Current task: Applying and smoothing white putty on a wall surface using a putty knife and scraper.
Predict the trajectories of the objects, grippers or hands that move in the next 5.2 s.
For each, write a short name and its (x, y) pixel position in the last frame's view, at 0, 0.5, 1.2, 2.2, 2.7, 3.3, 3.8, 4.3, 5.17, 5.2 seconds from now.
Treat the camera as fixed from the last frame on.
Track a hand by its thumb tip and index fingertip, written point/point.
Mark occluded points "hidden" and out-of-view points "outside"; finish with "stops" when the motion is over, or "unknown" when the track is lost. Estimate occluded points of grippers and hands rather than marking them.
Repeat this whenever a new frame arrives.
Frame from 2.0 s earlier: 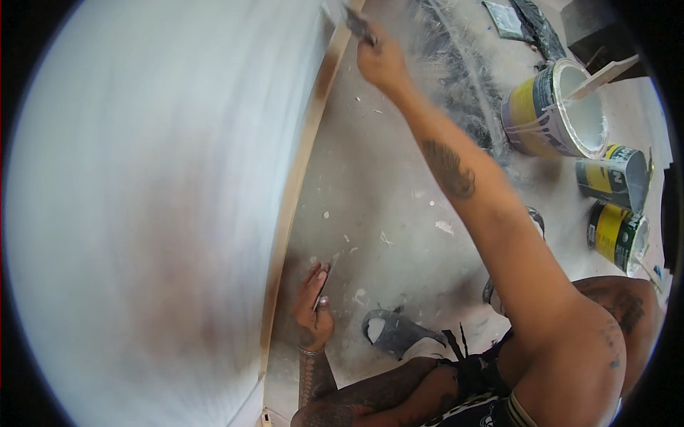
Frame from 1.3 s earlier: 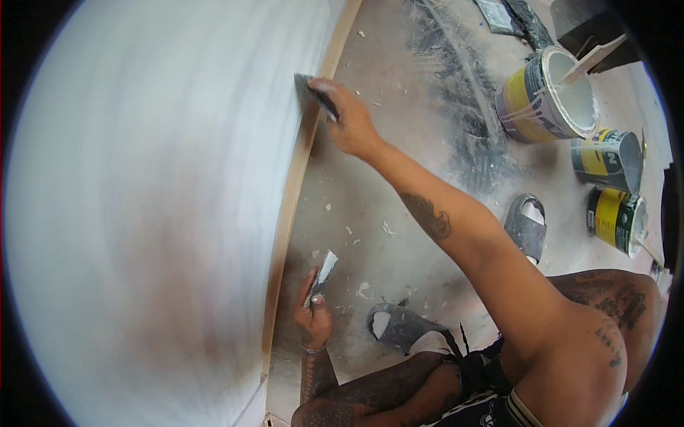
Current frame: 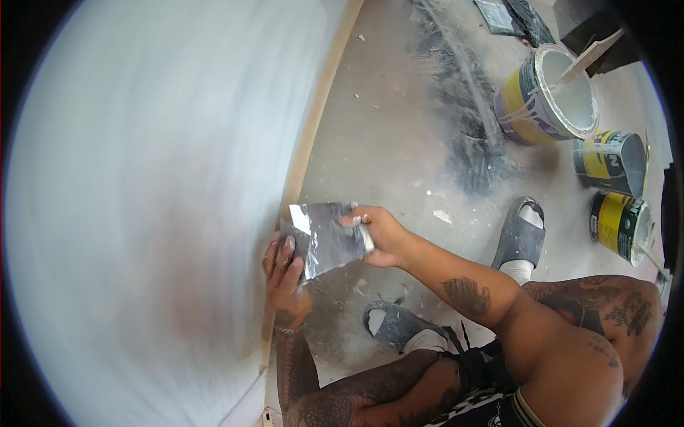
wide dark metal scraper: (336, 232) (334, 20) (333, 26) (281, 223) (317, 267) (367, 60) (327, 68) (323, 60) (285, 245) (288, 257)
small shiny metal scraper: (296, 246) (316, 269) (319, 266) (288, 297) (280, 296) (313, 271) (306, 272) (313, 273) (282, 306) (282, 309)
left hand: (296, 268)/(294, 250) (317, 282)/(310, 261) (317, 280)/(313, 262) (274, 307)/(273, 291) (259, 302)/(263, 287) (306, 288)/(314, 265) (303, 284)/(301, 265) (309, 287)/(307, 267) (261, 326)/(261, 310) (262, 325)/(262, 310)
right hand: (345, 218)/(333, 218) (341, 36)/(336, 23) (350, 47)/(334, 23) (295, 240)/(280, 211) (351, 270)/(317, 268) (373, 77)/(370, 66) (340, 85)/(331, 64) (346, 79)/(323, 51) (304, 254)/(282, 230) (306, 260)/(283, 236)

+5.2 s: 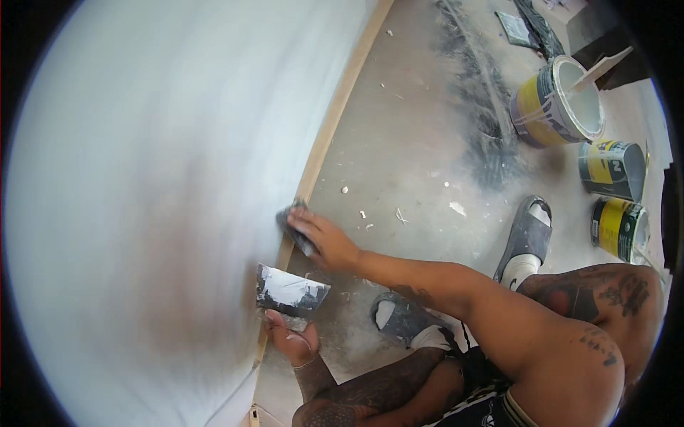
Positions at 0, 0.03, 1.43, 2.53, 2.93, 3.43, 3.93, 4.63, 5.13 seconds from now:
wide dark metal scraper: (295, 228) (297, 241) (446, 161) (439, 158) (467, 109) (498, 149) (527, 131) (514, 116) (506, 141)
small shiny metal scraper: (290, 292) (289, 296) (378, 159) (422, 168) (434, 163) (495, 140) (437, 136) (492, 138) (478, 129)
left hand: (266, 313)/(265, 296) (267, 312)/(267, 296) (359, 150)/(364, 148) (402, 147)/(415, 159) (416, 151)/(422, 160) (503, 178)/(509, 146) (426, 136)/(437, 143) (488, 162)/(503, 139) (475, 160)/(488, 122)
right hand: (313, 240)/(295, 211) (315, 246)/(295, 218) (477, 181)/(451, 156) (462, 169)/(439, 147) (473, 123)/(457, 104) (484, 155)/(485, 175) (534, 143)/(535, 121) (539, 112)/(522, 107) (516, 132)/(502, 131)

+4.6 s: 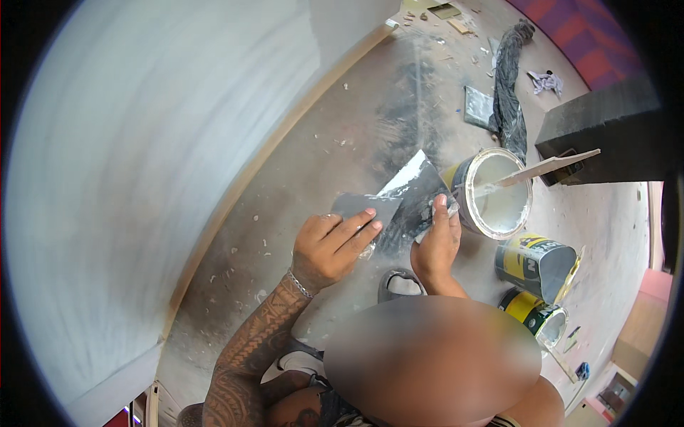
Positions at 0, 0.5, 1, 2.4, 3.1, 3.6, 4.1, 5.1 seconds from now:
wide dark metal scraper: (415, 197) (392, 220) (403, 204) (395, 238) (349, 219) (383, 197) (376, 222) (384, 217)
small shiny metal scraper: (363, 217) (359, 205) (374, 201) (308, 189) (329, 188) (361, 196) (342, 186) (362, 190)
left hand: (353, 236)/(372, 221) (349, 230)/(369, 201) (357, 236)/(375, 208) (304, 199)/(313, 206) (308, 192)/(320, 184) (359, 217)/(353, 195) (350, 195)/(345, 174) (375, 215)/(362, 171)
right hand: (441, 199)/(429, 190) (403, 214)/(394, 208) (417, 196)/(409, 192) (395, 232)/(394, 210) (364, 236)/(353, 210) (389, 210)/(392, 208) (395, 215)/(388, 212) (390, 226)/(390, 214)

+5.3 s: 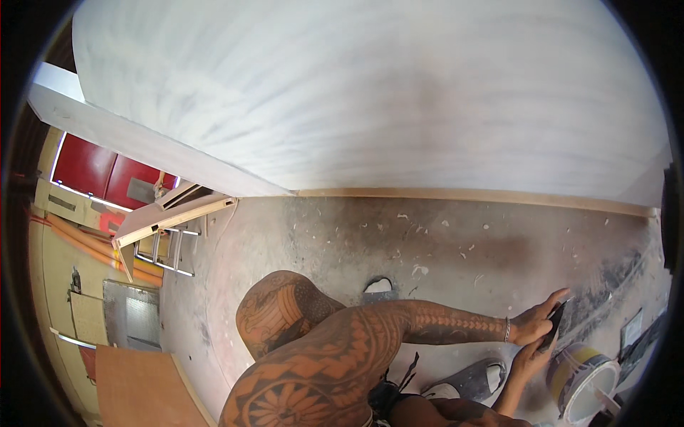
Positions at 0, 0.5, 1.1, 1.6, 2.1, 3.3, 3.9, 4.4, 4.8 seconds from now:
wide dark metal scraper: (553, 326) (550, 320) (551, 313) (555, 314) (558, 302) (544, 311) (547, 310) (569, 344) (520, 355)
small shiny metal scraper: (556, 297) (549, 284) (561, 294) (547, 308) (553, 291) (545, 291) (543, 283) (553, 302) (551, 302)
left hand: (547, 328)/(565, 286) (541, 301)/(553, 263) (543, 309)/(559, 272) (541, 325)/(557, 293) (543, 307)/(561, 277) (532, 303)/(553, 290) (531, 297)/(550, 289) (543, 306)/(564, 293) (542, 309)/(553, 299)
right hand: (543, 334)/(551, 328) (549, 327)/(544, 331) (546, 322)/(551, 310) (553, 320)/(554, 316) (553, 311)/(564, 299) (535, 319)/(548, 307) (542, 318)/(549, 311) (577, 344)/(566, 333) (538, 342)/(520, 347)

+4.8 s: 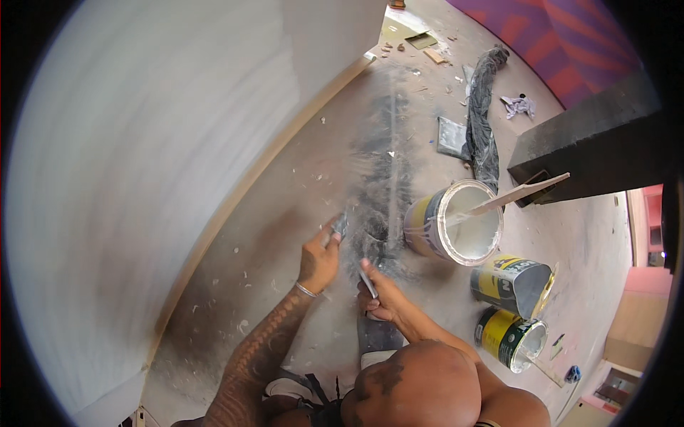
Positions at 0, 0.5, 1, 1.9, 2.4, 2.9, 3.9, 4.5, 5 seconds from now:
wide dark metal scraper: (368, 283) (362, 221) (352, 240) (362, 248) (374, 229) (371, 237) (340, 234) (335, 239) (385, 248)
small shiny metal scraper: (338, 227) (353, 248) (335, 240) (351, 254) (359, 261) (349, 237) (322, 236) (314, 231) (298, 218)
left hand: (337, 241)/(336, 223) (343, 241)/(347, 253) (335, 251)/(330, 227) (356, 267)/(350, 236) (363, 261)/(369, 235) (343, 258)/(346, 233) (328, 243)/(320, 232) (317, 240)/(315, 228) (289, 219)/(296, 226)
right hand: (367, 260)/(361, 279) (369, 233)/(368, 222) (351, 262)/(355, 229) (359, 273)/(346, 227) (376, 260)/(365, 210) (367, 261)/(363, 215) (341, 259)/(335, 218) (338, 260)/(337, 209) (375, 255)/(384, 228)

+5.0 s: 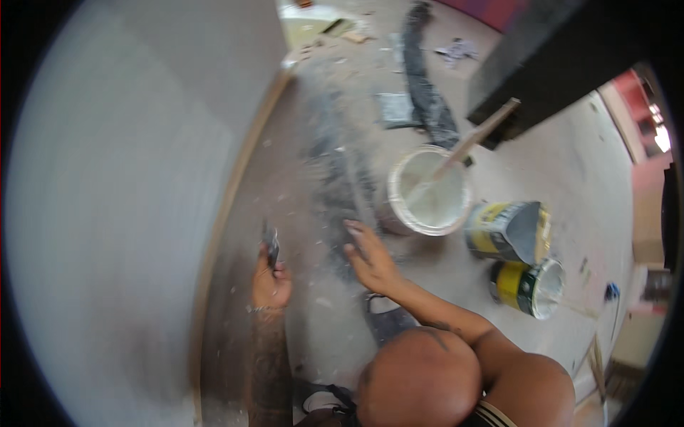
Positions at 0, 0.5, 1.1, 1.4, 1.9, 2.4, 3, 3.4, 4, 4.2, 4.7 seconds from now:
wide dark metal scraper: (356, 244) (349, 215) (379, 277) (484, 215) (474, 251) (460, 243) (475, 250) (475, 251) (476, 253) (468, 251) (499, 286)
small shiny metal scraper: (271, 244) (296, 255) (273, 241) (393, 272) (389, 266) (396, 259) (395, 257) (378, 216) (401, 258) (399, 261) (386, 206)
wooden stirring stick: (463, 148) (463, 148) (463, 148) (463, 148) (471, 184) (472, 188) (470, 183) (586, 194) (463, 206) (473, 188) (579, 183)
left hand: (264, 248)/(272, 252) (284, 254)/(290, 258) (264, 243)/(267, 237) (391, 271)/(395, 261) (386, 270)/(388, 264) (387, 264)/(394, 257) (390, 262)/(394, 256) (360, 203)/(370, 199) (394, 250)/(401, 239) (392, 253)/(398, 239) (365, 190)/(372, 188)
right hand: (350, 255)/(348, 226) (347, 225)/(351, 207) (392, 273)/(390, 253) (479, 160)/(478, 164) (448, 196)/(450, 182) (441, 194)/(443, 183) (446, 202)/(445, 193) (620, 199)/(608, 183) (449, 210)/(450, 203) (449, 196)/(450, 195) (613, 176)/(602, 167)

